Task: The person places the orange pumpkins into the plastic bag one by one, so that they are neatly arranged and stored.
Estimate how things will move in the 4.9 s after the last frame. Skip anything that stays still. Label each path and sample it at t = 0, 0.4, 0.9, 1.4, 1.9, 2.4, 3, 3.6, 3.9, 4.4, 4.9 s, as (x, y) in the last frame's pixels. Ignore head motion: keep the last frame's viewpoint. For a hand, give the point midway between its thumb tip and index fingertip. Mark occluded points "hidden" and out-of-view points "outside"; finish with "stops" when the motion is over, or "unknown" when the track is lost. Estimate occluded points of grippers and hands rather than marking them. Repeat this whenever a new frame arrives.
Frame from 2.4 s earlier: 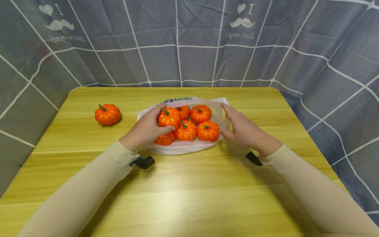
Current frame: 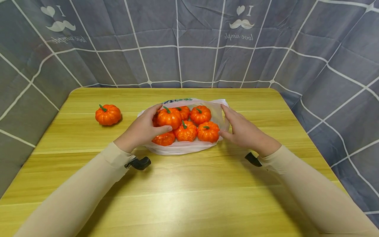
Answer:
orange pumpkin with green stem: (108, 115) (108, 115) (108, 115) (109, 115) (110, 115) (109, 115) (109, 115) (106, 113) (105, 112) (110, 101) (140, 103)
left hand: (165, 115) (133, 104) (97, 106) (105, 111) stops

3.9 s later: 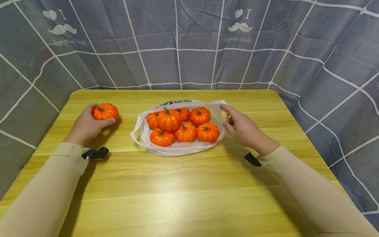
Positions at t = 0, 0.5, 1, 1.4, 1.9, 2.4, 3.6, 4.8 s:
orange pumpkin with green stem: (106, 113) (112, 103) (141, 104) (167, 109) (187, 112) (195, 115) (198, 119) (197, 118)
left hand: (103, 111) (112, 99) (141, 102) (165, 107) (186, 109) (194, 112) (197, 118) (192, 116)

